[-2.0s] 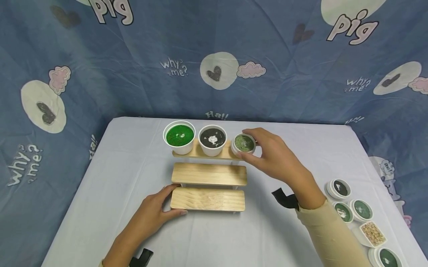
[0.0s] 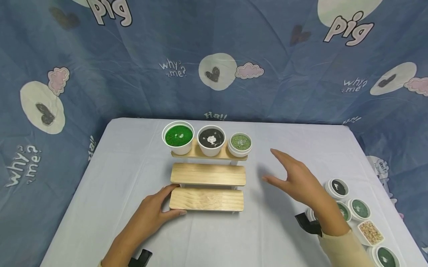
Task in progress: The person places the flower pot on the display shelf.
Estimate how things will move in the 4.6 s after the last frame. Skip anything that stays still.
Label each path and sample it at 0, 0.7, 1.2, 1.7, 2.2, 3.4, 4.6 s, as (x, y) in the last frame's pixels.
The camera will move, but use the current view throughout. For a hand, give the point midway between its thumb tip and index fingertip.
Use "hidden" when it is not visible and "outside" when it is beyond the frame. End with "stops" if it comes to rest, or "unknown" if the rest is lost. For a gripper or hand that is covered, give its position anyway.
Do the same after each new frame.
small white pot with green and brown filling: (314, 214) (314, 214) (314, 214) (314, 214) (319, 216) (312, 212) (270, 185)
right hand: (260, 164) (277, 182) (288, 195) (300, 208) (307, 214) (300, 210) (260, 183)

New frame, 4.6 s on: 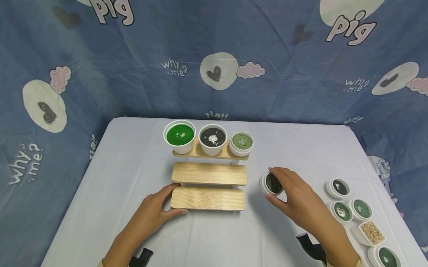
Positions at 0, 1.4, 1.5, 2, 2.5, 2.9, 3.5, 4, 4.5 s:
small white pot with green and brown filling: (272, 184) (214, 177) (209, 177) (184, 179) (180, 176) (180, 172) (180, 169) stops
right hand: (261, 182) (204, 179) (199, 179) (178, 179) (174, 175) (175, 171) (179, 170) (186, 177) (197, 181)

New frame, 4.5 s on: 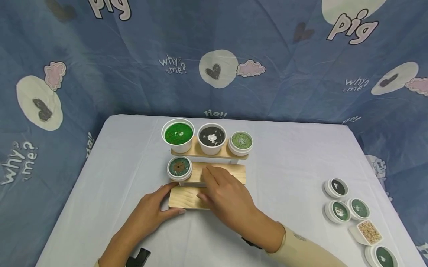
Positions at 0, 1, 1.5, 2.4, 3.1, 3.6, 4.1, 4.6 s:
right hand: (196, 181) (244, 184) (277, 188) (328, 206) (332, 211) (332, 213) (332, 211) (328, 210)

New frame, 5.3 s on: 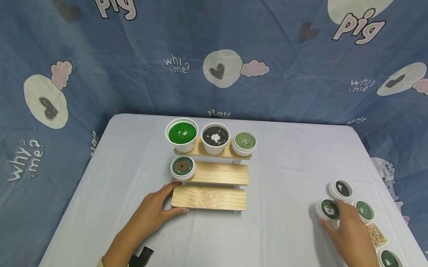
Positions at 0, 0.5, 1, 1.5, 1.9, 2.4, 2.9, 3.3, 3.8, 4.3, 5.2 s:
small white pot with dark green, white-patched filling: (328, 209) (318, 206) (306, 201) (288, 198) (273, 192) (253, 186) (231, 176) (219, 174) (214, 171) stops
right hand: (321, 209) (311, 206) (298, 201) (279, 198) (265, 192) (245, 186) (224, 176) (211, 175) (208, 172) (207, 171) (219, 178)

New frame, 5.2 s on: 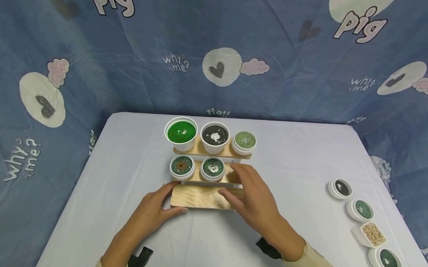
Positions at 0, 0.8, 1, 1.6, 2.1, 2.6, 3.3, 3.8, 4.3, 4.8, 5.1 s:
small white pot with black filling: (340, 188) (340, 188) (340, 188) (340, 188) (340, 188) (340, 188) (339, 188) (340, 189) (336, 186) (327, 185) (320, 184)
right hand: (219, 178) (262, 186) (271, 186) (296, 183) (320, 179) (330, 184) (331, 188) (331, 191) (327, 187) (318, 186) (310, 185)

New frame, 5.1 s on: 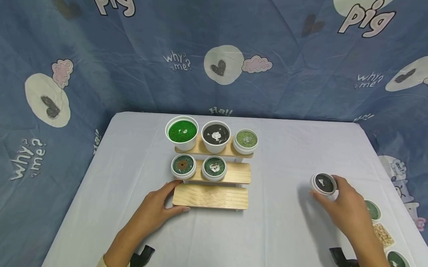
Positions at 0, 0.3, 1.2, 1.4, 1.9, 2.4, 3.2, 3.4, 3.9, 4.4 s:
small white pot with black filling: (324, 184) (310, 186) (275, 182) (266, 180) (254, 172) (247, 170) stops
right hand: (314, 184) (300, 185) (264, 182) (256, 181) (246, 174) (241, 172) (255, 175) (266, 176) (297, 187) (327, 202)

